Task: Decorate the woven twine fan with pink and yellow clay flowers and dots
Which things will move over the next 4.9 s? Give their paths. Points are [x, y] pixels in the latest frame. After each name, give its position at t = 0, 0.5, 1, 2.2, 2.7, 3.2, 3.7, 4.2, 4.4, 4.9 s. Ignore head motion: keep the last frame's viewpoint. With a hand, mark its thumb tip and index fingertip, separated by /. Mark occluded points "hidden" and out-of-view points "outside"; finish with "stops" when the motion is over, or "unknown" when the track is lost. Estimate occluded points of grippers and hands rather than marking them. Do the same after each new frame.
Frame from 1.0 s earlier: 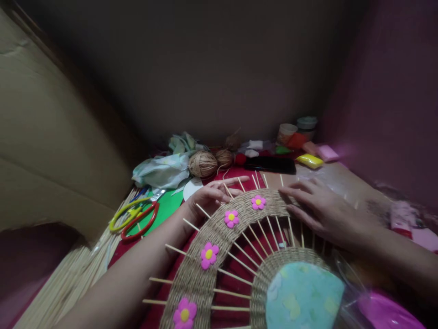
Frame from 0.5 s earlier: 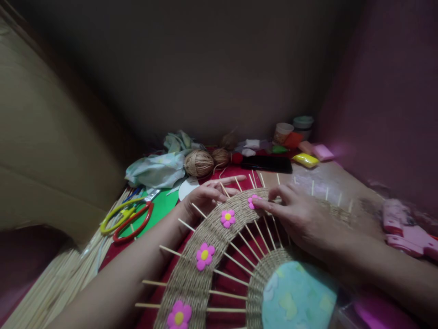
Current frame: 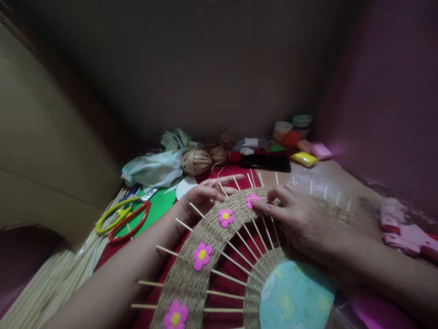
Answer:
woven twine fan with clay flowers: [257, 267] [254, 270] [243, 257] stops
plastic bag of bright pink clay: [375, 311] [375, 311] [375, 311] [375, 311] [375, 311] [375, 311] [375, 311] outside [339, 261] [288, 225]
left hand: [221, 201]/[243, 177] [220, 200]/[243, 179] [218, 192]/[232, 177] [215, 187]/[223, 180] [214, 187]/[222, 180] [215, 187]/[222, 179] [216, 187]/[222, 180] [226, 179]/[228, 170] [264, 213]/[266, 207] [279, 231]/[270, 237]
right hand: [274, 210]/[250, 203] [289, 191]/[283, 176] [290, 193]/[281, 181] unknown

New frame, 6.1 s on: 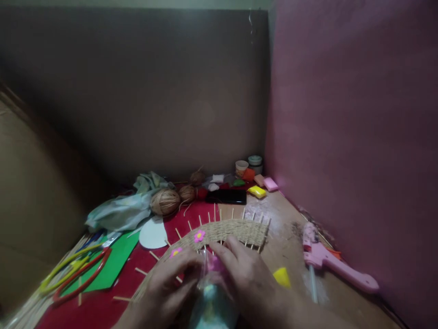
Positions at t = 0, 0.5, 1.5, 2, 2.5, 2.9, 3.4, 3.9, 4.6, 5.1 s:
plastic bag of bright pink clay: [215, 263] [218, 274] [221, 292] [223, 280] [234, 261] [241, 248] stops
small pink clay ball: hidden hidden hidden [199, 263] [190, 257] [191, 253] [192, 253] [192, 254] [196, 268] [199, 279]
left hand: [197, 276]/[202, 269] [207, 280]/[212, 284] [208, 297]/[204, 303] [199, 265]/[204, 265] [195, 259]/[191, 258] [193, 250]/[191, 258] [192, 258]/[194, 265] [195, 257]/[200, 248] [199, 274]/[197, 271] [206, 285]/[206, 280]
right hand: [216, 272]/[209, 246] [219, 284]/[206, 260] [216, 290]/[218, 301] [222, 281]/[223, 289] [229, 263]/[233, 274] [233, 250]/[236, 251] [233, 250]/[239, 255] stops

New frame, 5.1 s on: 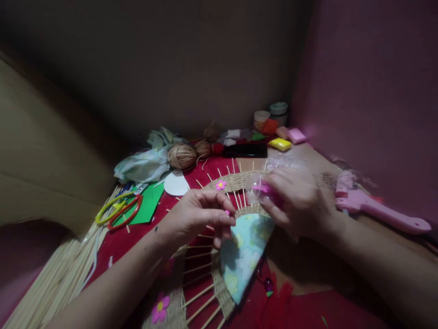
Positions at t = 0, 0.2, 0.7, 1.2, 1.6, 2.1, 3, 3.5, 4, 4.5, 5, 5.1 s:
plastic bag of bright pink clay: [266, 190] [266, 191] [264, 191] [264, 193] [258, 193] [249, 206] [255, 199] [261, 208] [275, 229] [290, 252] stops
small pink clay ball: [227, 213] hidden hidden hidden [244, 231] stops
small pink clay ball: hidden hidden hidden hidden hidden hidden [228, 200] [225, 194] [234, 207] [245, 217] [246, 206] [245, 208]
left hand: [234, 218]/[233, 215] [239, 221]/[239, 223] [244, 231]/[247, 233] [241, 231]/[249, 229] [231, 205]/[239, 197] [241, 212]/[245, 203] [228, 200]/[224, 203] [228, 197]/[224, 196] [237, 206]/[230, 206] [246, 220]/[243, 218] [244, 216]/[245, 204] [246, 219]/[247, 201]
right hand: [262, 192]/[265, 195] [262, 192]/[267, 197] [261, 193]/[264, 195] [261, 194]/[262, 194] [258, 196]/[256, 193] [249, 211]/[246, 208] [254, 198]/[258, 207] [257, 208]/[247, 201] unknown

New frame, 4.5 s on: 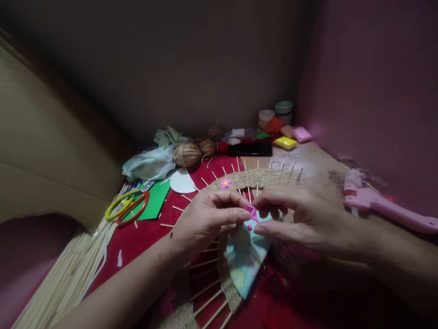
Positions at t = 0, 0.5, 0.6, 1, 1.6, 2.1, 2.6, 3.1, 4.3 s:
small pink clay ball: [251, 212] [252, 202] [252, 203] [247, 201] [240, 198] [237, 195] [228, 194] hidden [248, 224]
left hand: [253, 215]/[250, 214] [250, 211]/[251, 200] [252, 214]/[253, 197] [247, 226]/[265, 211] [239, 195]/[245, 197] [238, 199]/[233, 203] [232, 188]/[236, 195] [232, 196]/[232, 196] [255, 228]/[250, 231]
right hand: [256, 228]/[257, 224] [252, 206]/[262, 223] [252, 209]/[265, 225] [253, 220]/[270, 238] [261, 191]/[259, 201] [258, 191]/[263, 206] [258, 188]/[261, 202] stops

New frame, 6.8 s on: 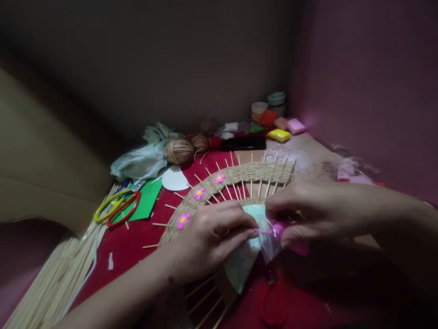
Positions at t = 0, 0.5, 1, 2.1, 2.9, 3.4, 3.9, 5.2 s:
plastic bag of bright pink clay: [286, 235] [284, 231] [282, 229] [276, 240] [283, 242] [281, 240] [282, 240] [277, 204]
small pink clay ball: [256, 231] [255, 225] hidden hidden [237, 221] [232, 210] [227, 199] hidden
left hand: [253, 234]/[258, 235] [250, 231]/[258, 227] [248, 234]/[257, 229] [255, 235]/[257, 235] [238, 208]/[237, 222] [233, 200]/[236, 212] [230, 197]/[242, 199] [239, 204]/[246, 206]
right hand: [283, 242]/[276, 236] [277, 241]/[278, 231] [272, 233]/[266, 226] [262, 243]/[260, 241] [271, 248]/[269, 244] [270, 247]/[275, 243] [271, 246]/[274, 248] [265, 201]/[276, 208]

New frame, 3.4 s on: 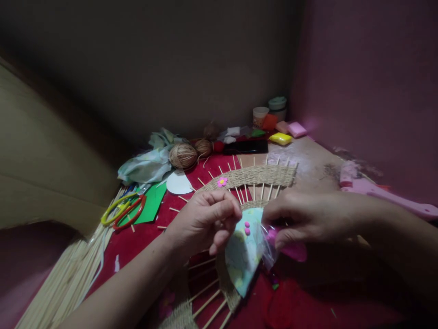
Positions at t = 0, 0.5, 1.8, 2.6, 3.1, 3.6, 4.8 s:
plastic bag of bright pink clay: [285, 243] [285, 243] [279, 206] [278, 200] [277, 203] [277, 211] [282, 227]
small pink clay ball: [236, 213] [231, 202] hidden hidden hidden [249, 229] [249, 229]
left hand: [237, 203]/[240, 215] [234, 200]/[245, 201] [242, 206]/[249, 209] [257, 224]/[262, 226] [252, 220]/[266, 216] [240, 208]/[248, 206] [251, 225]/[246, 231]
right hand: [273, 250]/[278, 246] [275, 249]/[278, 250] [268, 204]/[279, 210] [268, 199]/[281, 203] [268, 201]/[278, 207] [266, 212]/[275, 213] [269, 236]/[270, 230]

